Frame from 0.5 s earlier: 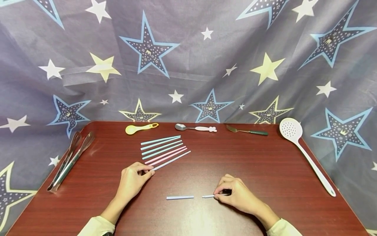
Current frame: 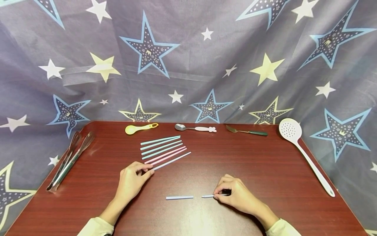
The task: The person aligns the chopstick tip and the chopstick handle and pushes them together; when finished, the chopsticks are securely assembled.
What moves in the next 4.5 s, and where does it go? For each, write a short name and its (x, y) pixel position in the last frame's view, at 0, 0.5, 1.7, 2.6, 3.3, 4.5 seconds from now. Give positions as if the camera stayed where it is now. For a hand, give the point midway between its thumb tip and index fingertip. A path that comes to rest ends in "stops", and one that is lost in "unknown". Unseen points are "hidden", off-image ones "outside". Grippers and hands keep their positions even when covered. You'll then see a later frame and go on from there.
light blue chopstick handle: (180, 197) (180, 197) (181, 170) (185, 169) (187, 171) (167, 168)
light blue chopstick tip: (214, 196) (214, 195) (220, 171) (213, 170) (211, 170) (194, 160)
left hand: (151, 169) (175, 189) (176, 170) (180, 169) (182, 171) (161, 169)
right hand: (210, 196) (210, 195) (216, 172) (209, 170) (208, 170) (198, 158)

